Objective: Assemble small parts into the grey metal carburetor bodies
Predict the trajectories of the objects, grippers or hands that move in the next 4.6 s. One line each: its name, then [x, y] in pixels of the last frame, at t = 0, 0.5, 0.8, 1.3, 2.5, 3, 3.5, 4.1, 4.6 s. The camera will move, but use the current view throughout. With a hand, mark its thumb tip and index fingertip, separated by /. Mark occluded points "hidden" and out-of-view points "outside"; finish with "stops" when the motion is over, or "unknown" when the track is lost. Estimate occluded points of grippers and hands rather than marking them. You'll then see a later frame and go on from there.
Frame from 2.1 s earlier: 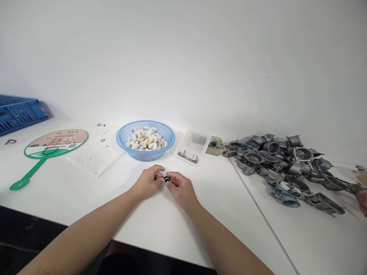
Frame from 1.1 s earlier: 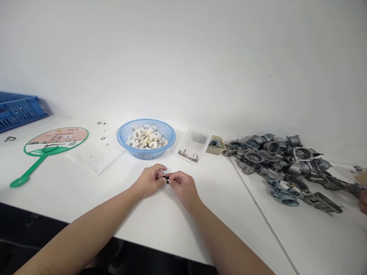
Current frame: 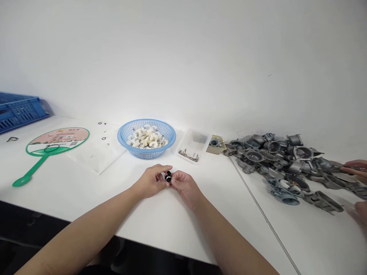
left hand: [168, 184]/[173, 168] [168, 184]/[172, 173] [168, 183]/[170, 173] [170, 183]/[170, 176] [169, 183]/[170, 173] [168, 183]/[169, 174] [169, 186]/[170, 177] [168, 185]/[172, 178] [168, 186]/[170, 180]
right hand: [175, 180]/[172, 182] [171, 178]/[170, 180] [171, 175]/[166, 175] [173, 179]/[171, 180] [171, 181]/[171, 176] [173, 177]/[174, 172] stops

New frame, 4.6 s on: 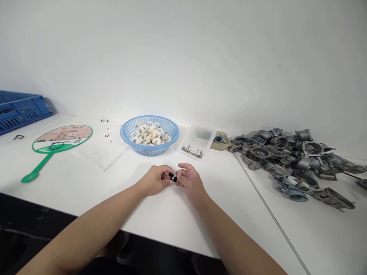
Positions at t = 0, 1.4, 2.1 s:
left hand: [172, 183]/[174, 177] [172, 185]/[171, 183] [171, 183]/[173, 180]
right hand: [178, 174]/[179, 167] [180, 177]/[178, 174] [180, 177]/[179, 176]

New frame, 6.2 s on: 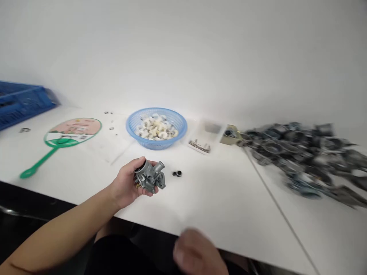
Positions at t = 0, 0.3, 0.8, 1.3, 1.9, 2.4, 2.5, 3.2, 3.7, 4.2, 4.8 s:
grey metal carburetor body: [150, 176] [183, 186] [194, 176] [197, 182] [196, 183] [195, 183] [195, 184] [197, 184] [201, 182] stops
white plastic carburetor float: hidden hidden hidden hidden hidden hidden [169, 126] [195, 174] [202, 185] [191, 182] [190, 177]
left hand: [145, 156]/[157, 165] [176, 160]/[190, 182] [192, 165]/[193, 194] [159, 128]/[160, 125] [166, 141]/[174, 138] [169, 132]/[170, 130] [169, 129]/[171, 129] [194, 177]/[197, 171] [193, 183]/[200, 187] [193, 181]/[192, 164] [193, 184]/[191, 168]

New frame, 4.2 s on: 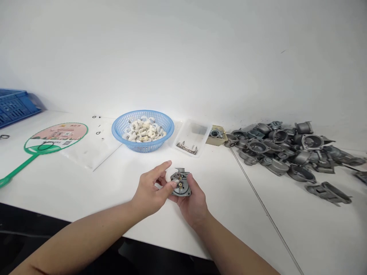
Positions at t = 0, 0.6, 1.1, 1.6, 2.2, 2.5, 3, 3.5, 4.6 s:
grey metal carburetor body: [181, 183] [181, 183] [181, 181] [177, 179] [177, 177] [175, 177] [173, 175] [175, 174] [178, 175]
white plastic carburetor float: [170, 183] [171, 178] [171, 180] [175, 182] [176, 180] [174, 179] [171, 178] [174, 176] [175, 176]
left hand: [173, 182]/[172, 165] [173, 185]/[172, 169] [176, 186]/[168, 165] [181, 184]/[175, 172] [186, 186]/[175, 171] [183, 188]/[175, 172] [178, 182]/[173, 169] [180, 182]/[175, 162] [178, 183]/[176, 166]
right hand: [188, 171]/[173, 173] [187, 171]/[172, 172] [188, 171]/[171, 172] [188, 172]/[173, 171] [189, 171]/[172, 171] [186, 172]/[172, 170] [187, 172]/[171, 169] [183, 173]/[173, 168] [176, 186]/[173, 174]

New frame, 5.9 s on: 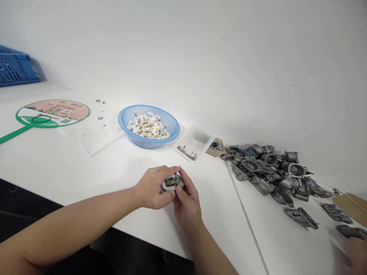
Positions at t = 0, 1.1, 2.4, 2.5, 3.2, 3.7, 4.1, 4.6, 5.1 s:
left hand: [172, 192]/[180, 170] [166, 191]/[176, 175] [169, 187]/[175, 174] [169, 187]/[175, 175] [168, 188]/[172, 176] [164, 187]/[172, 175] [166, 187]/[174, 173] [169, 184]/[178, 168] [172, 188]/[180, 168]
right hand: [180, 192]/[184, 179] [180, 184]/[181, 176] [177, 185]/[183, 177] [178, 187]/[182, 177] [174, 190]/[181, 178] [177, 189]/[184, 179] [178, 190]/[185, 178] [179, 189]/[186, 177] [179, 185]/[184, 176]

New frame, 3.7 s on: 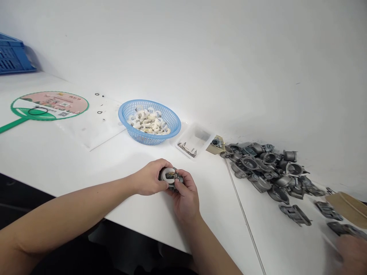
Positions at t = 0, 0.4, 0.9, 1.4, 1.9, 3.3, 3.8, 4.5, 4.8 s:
left hand: [165, 183]/[173, 171] [167, 183]/[175, 169] [170, 180]/[179, 165] [172, 184]/[182, 165] [172, 182]/[179, 166] [172, 187]/[176, 172] [172, 191]/[178, 176] [173, 192]/[176, 173] [173, 192]/[176, 167]
right hand: [178, 185]/[185, 175] [179, 186]/[187, 174] [180, 185]/[188, 174] [181, 181]/[186, 173] [179, 175]/[179, 171] [176, 182]/[175, 173] [175, 182]/[174, 172] [177, 183]/[175, 176] [178, 181]/[175, 176]

